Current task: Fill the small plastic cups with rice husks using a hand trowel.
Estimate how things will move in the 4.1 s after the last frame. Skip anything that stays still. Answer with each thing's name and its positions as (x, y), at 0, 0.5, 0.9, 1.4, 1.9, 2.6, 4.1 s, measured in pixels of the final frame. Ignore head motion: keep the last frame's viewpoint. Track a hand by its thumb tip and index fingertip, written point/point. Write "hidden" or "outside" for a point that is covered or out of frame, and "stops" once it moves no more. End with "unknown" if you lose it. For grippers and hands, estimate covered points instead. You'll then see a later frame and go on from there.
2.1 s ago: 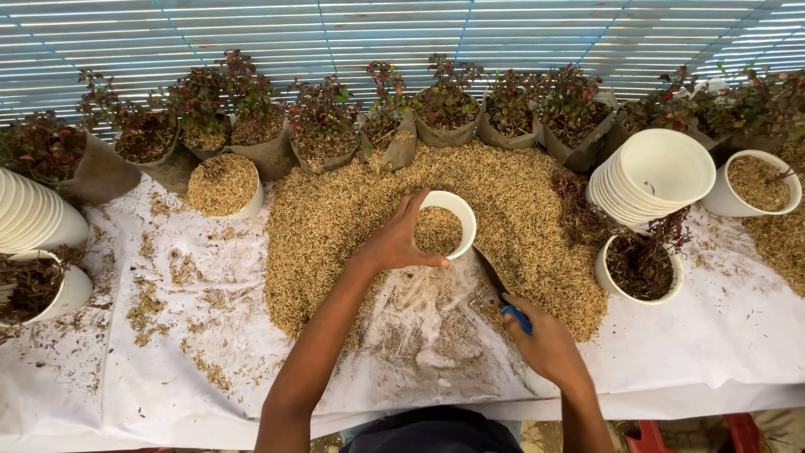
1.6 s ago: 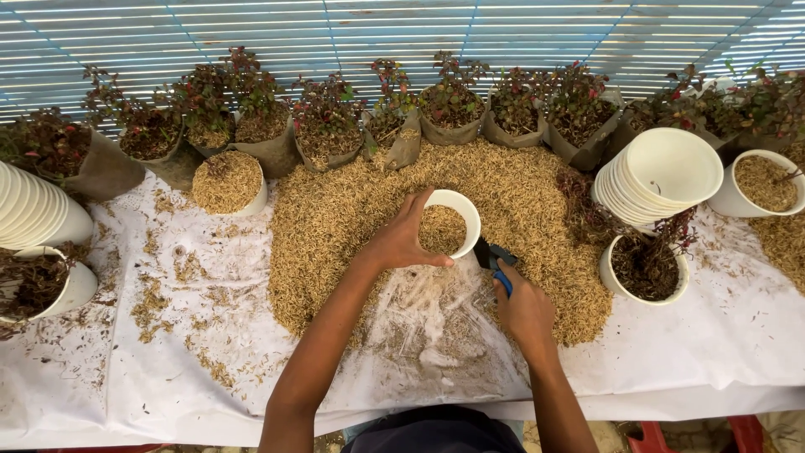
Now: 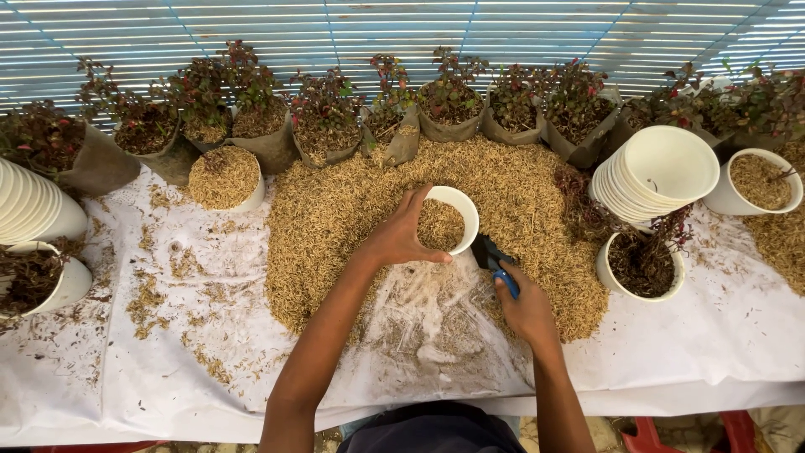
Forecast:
black hand trowel with blue handle: (493, 262) (519, 255) (492, 220) (519, 191) (490, 219) (497, 212) (491, 217)
right hand: (497, 282)/(497, 265) (527, 285)/(530, 263) (505, 262)/(506, 235) (506, 226)/(504, 212) (471, 222)/(471, 219) (482, 215)/(493, 202) (476, 211)/(470, 221)

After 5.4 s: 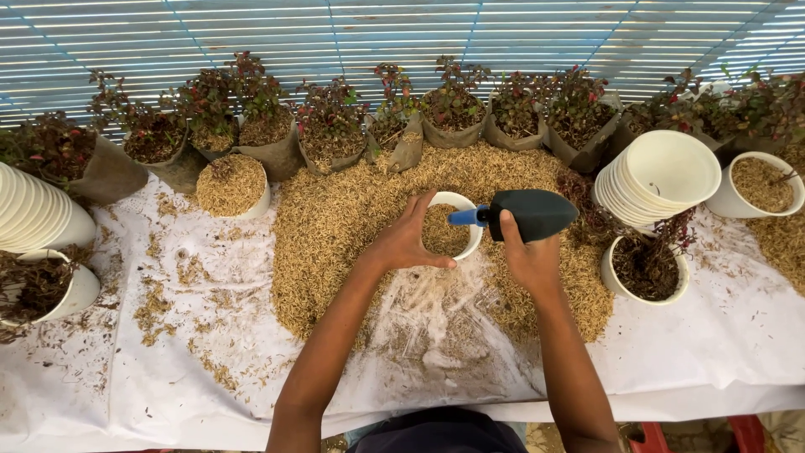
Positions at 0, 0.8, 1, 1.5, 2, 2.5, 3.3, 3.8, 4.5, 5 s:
black hand trowel with blue handle: (517, 215) (503, 210) (504, 210) (493, 216) (487, 223) (503, 233) (507, 219) (502, 232) (488, 229) (488, 218)
right hand: (504, 209)/(498, 215) (487, 208)/(480, 210) (485, 211)/(479, 211) (470, 217)/(468, 208) (465, 225)/(463, 217) (484, 234)/(477, 221) (488, 213)/(480, 233) (476, 229)/(476, 241) (472, 217)/(473, 262) (470, 211)/(466, 255)

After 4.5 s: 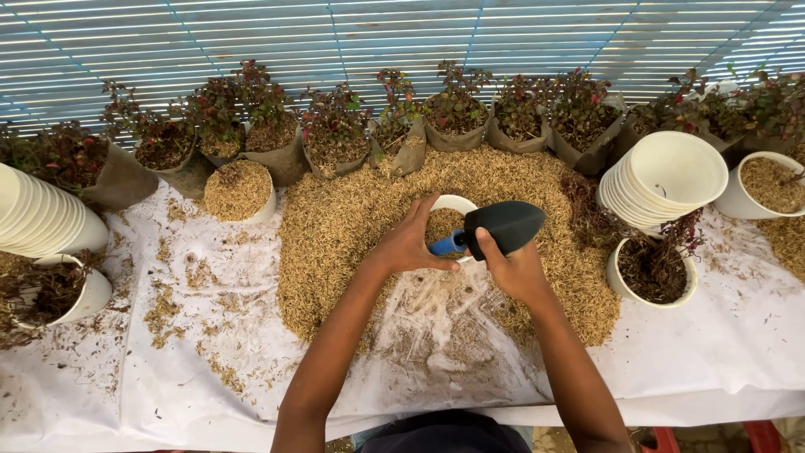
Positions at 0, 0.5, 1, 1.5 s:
right hand: (474, 218)/(476, 263) (473, 212)/(469, 256) (488, 220)/(478, 242) (486, 232)/(477, 256)

